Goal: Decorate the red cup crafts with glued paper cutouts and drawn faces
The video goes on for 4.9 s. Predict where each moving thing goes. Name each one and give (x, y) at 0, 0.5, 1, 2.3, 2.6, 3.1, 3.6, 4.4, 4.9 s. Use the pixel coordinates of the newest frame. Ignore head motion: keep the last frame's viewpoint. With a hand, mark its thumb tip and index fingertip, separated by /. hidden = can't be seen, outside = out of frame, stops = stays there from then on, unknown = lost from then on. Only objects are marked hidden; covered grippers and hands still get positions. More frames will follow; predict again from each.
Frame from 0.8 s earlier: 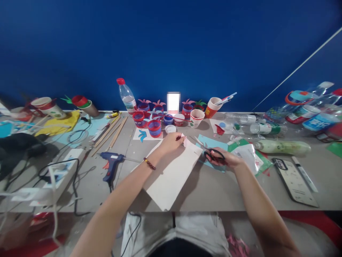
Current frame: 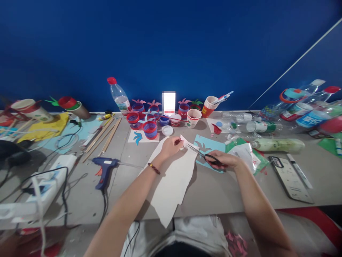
black-handled scissors: (204, 156) (205, 155) (202, 156) (195, 152) (196, 152) (198, 154) (196, 154) (202, 151) (203, 152)
right hand: (203, 158)/(211, 164) (204, 155)/(209, 163) (202, 156)/(208, 165) (196, 148)/(198, 161) (196, 152)/(198, 163) (199, 155)/(202, 164) (196, 153)/(197, 163) (204, 150)/(206, 160) (205, 153)/(206, 161)

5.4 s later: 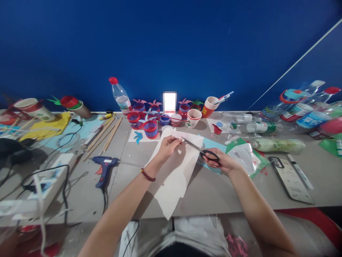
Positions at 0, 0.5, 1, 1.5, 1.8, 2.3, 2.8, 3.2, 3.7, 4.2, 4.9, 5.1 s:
white paper sheet: (172, 170) (172, 168) (167, 167) (166, 167) (166, 167) (165, 167) (165, 166) (164, 168) (167, 167) (164, 165) stops
black-handled scissors: (204, 152) (203, 151) (200, 153) (198, 153) (198, 152) (198, 153) (202, 154) (197, 155) (197, 155) (196, 156) (197, 157) (197, 159)
left hand: (183, 139)/(181, 144) (184, 139)/(186, 143) (185, 137)/(184, 145) (183, 138)/(184, 145) (183, 137)/(182, 145) (183, 139)/(184, 146) (187, 139)/(186, 148) (186, 142)/(186, 150) (186, 141)/(185, 150) (190, 150)/(191, 154) (192, 152)/(191, 160) (193, 148)/(190, 158)
right hand: (204, 154)/(208, 161) (204, 152)/(206, 159) (199, 156)/(203, 162) (198, 155)/(202, 161) (198, 154)/(203, 161) (198, 155)/(200, 163) (208, 153)/(202, 164) (199, 150)/(196, 165) (194, 160)/(196, 164) (192, 164)/(195, 161) (191, 166)/(193, 163) (195, 165)/(193, 166)

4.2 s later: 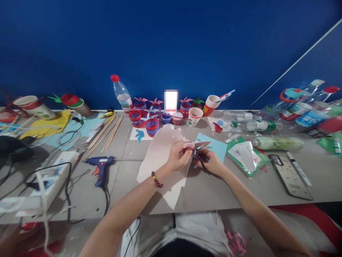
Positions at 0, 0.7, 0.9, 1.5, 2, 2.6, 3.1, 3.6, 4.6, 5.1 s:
left hand: (192, 147)/(193, 152) (195, 149)/(193, 157) (195, 145)/(192, 155) (194, 144)/(192, 153) (193, 144)/(191, 153) (191, 145)/(186, 152) (192, 143)/(189, 151) (193, 144)/(191, 152) (192, 146)/(185, 154) (195, 142)/(193, 152)
right hand: (193, 162)/(196, 159) (193, 163)/(195, 160) (198, 162)/(195, 163) (196, 158)/(194, 166) (194, 157)/(193, 167) (193, 158)/(197, 169) (192, 158)/(198, 168) (192, 156)/(197, 166) (196, 160)/(204, 165) (194, 158)/(202, 166)

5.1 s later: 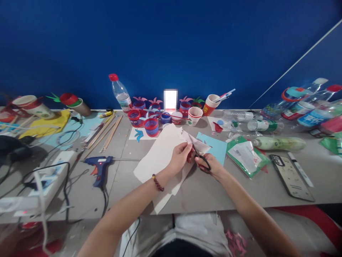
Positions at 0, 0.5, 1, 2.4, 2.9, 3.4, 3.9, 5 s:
black-handled scissors: (198, 156) (199, 156) (201, 157) (202, 157) (201, 156) (201, 156) (203, 157) (205, 158)
left hand: (194, 143)/(192, 153) (195, 146)/(187, 155) (195, 148)/(186, 156) (196, 148)/(186, 157) (197, 144)/(193, 155) (196, 146)/(190, 156) (197, 147)/(187, 156) (198, 148)/(191, 157)
right hand: (193, 158)/(201, 166) (194, 159)/(199, 164) (196, 162)/(200, 164) (197, 162)/(198, 164) (196, 159)/(203, 164) (195, 159)/(202, 164) (197, 161)/(206, 164) (200, 162)/(205, 165)

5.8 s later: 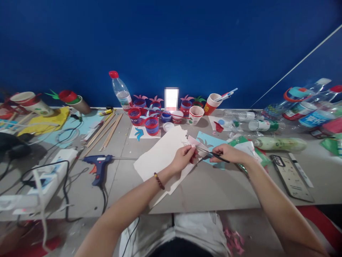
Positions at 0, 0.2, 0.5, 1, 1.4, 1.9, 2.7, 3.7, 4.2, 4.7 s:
white paper sheet: (165, 161) (163, 161) (163, 159) (163, 160) (164, 160) (165, 159) (167, 160) (167, 160) (169, 160) (217, 121)
black-handled scissors: (213, 153) (211, 150) (210, 147) (210, 147) (210, 147) (210, 151) hidden (210, 147) stops
left hand: (197, 146)/(197, 155) (196, 144)/(196, 154) (196, 145)/(195, 154) (196, 145)/(196, 154) (197, 147)/(196, 156) (197, 148)/(193, 158) (199, 150)/(196, 159) (196, 158)/(194, 165) (199, 166)/(197, 168) (209, 189)/(209, 185)
right hand: (211, 163)/(220, 160) (208, 160)/(217, 157) (207, 156)/(218, 152) (207, 155)/(217, 151) (207, 155)/(220, 150) (207, 159)/(218, 154) unknown

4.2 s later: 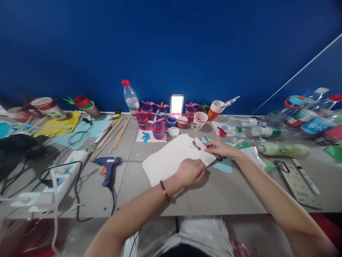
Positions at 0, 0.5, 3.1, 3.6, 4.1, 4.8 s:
white paper sheet: (175, 163) (221, 127) hidden (226, 101) stops
left hand: (205, 170)/(202, 172) (215, 192)/(214, 189) (209, 180)/(204, 180) (209, 179)/(204, 179) (210, 178)/(204, 179) (207, 171)/(202, 176)
right hand: (202, 150)/(203, 150) (262, 124)/(266, 125) unknown

